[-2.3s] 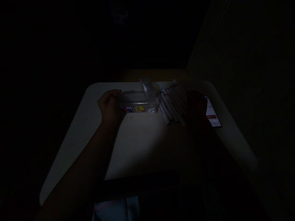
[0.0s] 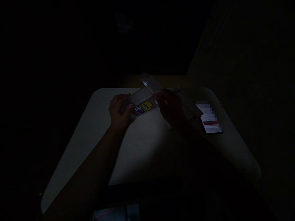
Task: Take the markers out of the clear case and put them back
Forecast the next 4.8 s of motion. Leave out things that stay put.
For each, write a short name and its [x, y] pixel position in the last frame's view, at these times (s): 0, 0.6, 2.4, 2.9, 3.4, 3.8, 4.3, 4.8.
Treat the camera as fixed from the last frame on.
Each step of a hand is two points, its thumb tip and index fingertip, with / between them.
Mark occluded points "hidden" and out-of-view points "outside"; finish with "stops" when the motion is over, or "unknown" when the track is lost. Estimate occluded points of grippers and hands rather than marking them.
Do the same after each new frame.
clear plastic marker case: [142, 101] [132, 93] [140, 95] stops
white marker with red ends: hidden hidden [194, 77] [189, 73] [182, 67] [173, 80] [163, 94] [154, 99]
left hand: [133, 106]/[131, 95] [144, 111]/[119, 86] [145, 114]/[123, 90] stops
right hand: [154, 95]/[151, 97] [138, 97]/[134, 90] [195, 69]/[201, 49] unknown

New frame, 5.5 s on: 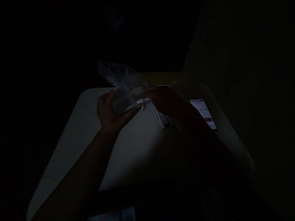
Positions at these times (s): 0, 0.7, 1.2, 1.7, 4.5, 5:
right hand: [152, 99]/[141, 100] [170, 91]/[167, 87] unknown

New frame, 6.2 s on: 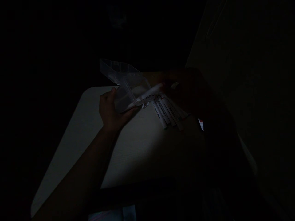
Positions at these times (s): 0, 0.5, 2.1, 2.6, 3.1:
white marker with purple ends: [153, 91] [140, 99] [135, 103] [137, 101] [138, 101]
right hand: [162, 84]/[153, 84] [154, 94]/[145, 93] [151, 94]/[144, 95] [170, 91]/[170, 92] unknown

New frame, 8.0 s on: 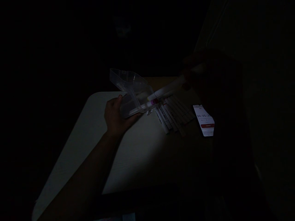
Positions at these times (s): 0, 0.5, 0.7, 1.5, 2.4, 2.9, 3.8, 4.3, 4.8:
white marker with yellow ends: hidden [168, 90] [164, 92] [165, 92] [147, 105] [140, 110] [137, 112] stops

